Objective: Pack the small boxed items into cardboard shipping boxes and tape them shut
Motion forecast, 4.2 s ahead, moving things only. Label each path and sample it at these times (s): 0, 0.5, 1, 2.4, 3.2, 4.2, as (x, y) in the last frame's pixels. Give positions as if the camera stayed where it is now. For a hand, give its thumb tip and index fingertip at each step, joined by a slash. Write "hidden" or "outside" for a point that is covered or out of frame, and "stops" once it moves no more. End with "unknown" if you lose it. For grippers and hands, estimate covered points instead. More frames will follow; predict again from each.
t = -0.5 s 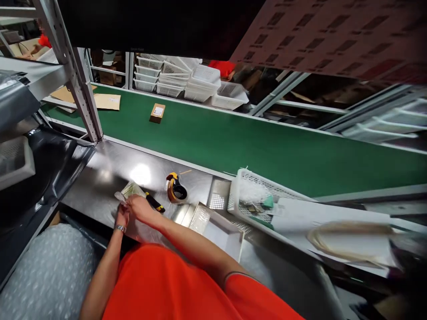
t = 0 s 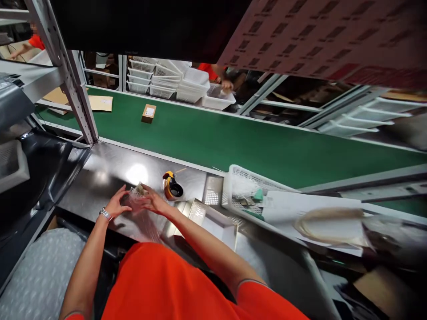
small bubble-wrapped box: (137, 196) (137, 199) (134, 202) (134, 195) (132, 201) (140, 205)
yellow and black tape dispenser: (172, 186) (172, 186) (172, 186) (172, 186) (172, 186) (139, 188)

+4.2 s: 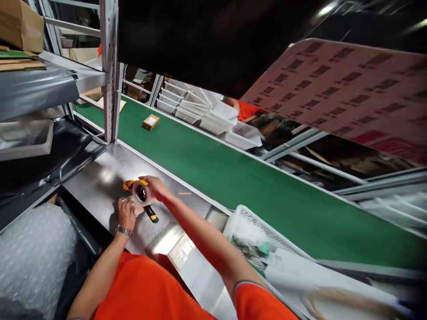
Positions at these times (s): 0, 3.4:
small bubble-wrapped box: (135, 207) (117, 190)
yellow and black tape dispenser: (140, 190) (137, 199)
left hand: (131, 206)/(134, 204) (108, 176)/(107, 183)
right hand: (141, 187)/(140, 184) (143, 214)/(140, 206)

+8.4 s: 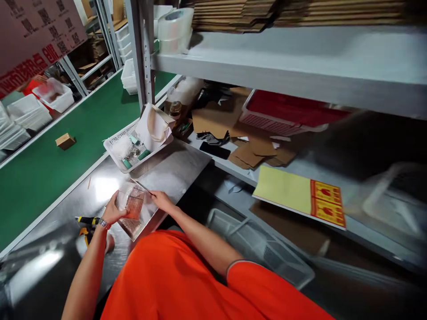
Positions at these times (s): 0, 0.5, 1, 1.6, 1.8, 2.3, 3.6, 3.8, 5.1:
small bubble-wrapped box: (132, 204) (140, 198) (139, 209) (141, 208) (142, 207) (145, 209) (141, 211) (140, 215) (139, 210)
left hand: (128, 209)/(120, 188) (147, 227)/(135, 204) (146, 237)/(134, 211) stops

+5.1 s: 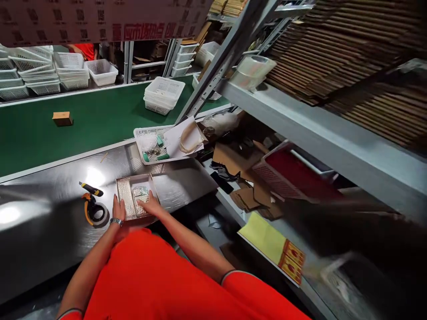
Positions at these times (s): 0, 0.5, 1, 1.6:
small bubble-wrapped box: (141, 199) (141, 198) (147, 196) (150, 201)
right hand: (137, 203)/(148, 190) (136, 212)/(145, 191) (147, 209)/(142, 201) (152, 154)/(148, 140)

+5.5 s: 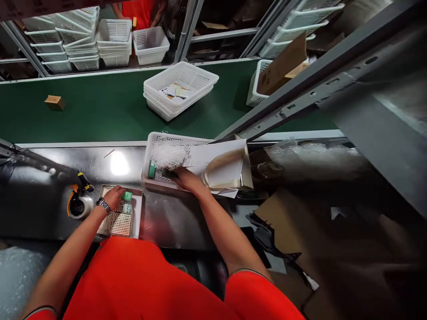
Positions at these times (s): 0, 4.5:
right hand: (173, 179)/(170, 174) (163, 175)/(161, 172)

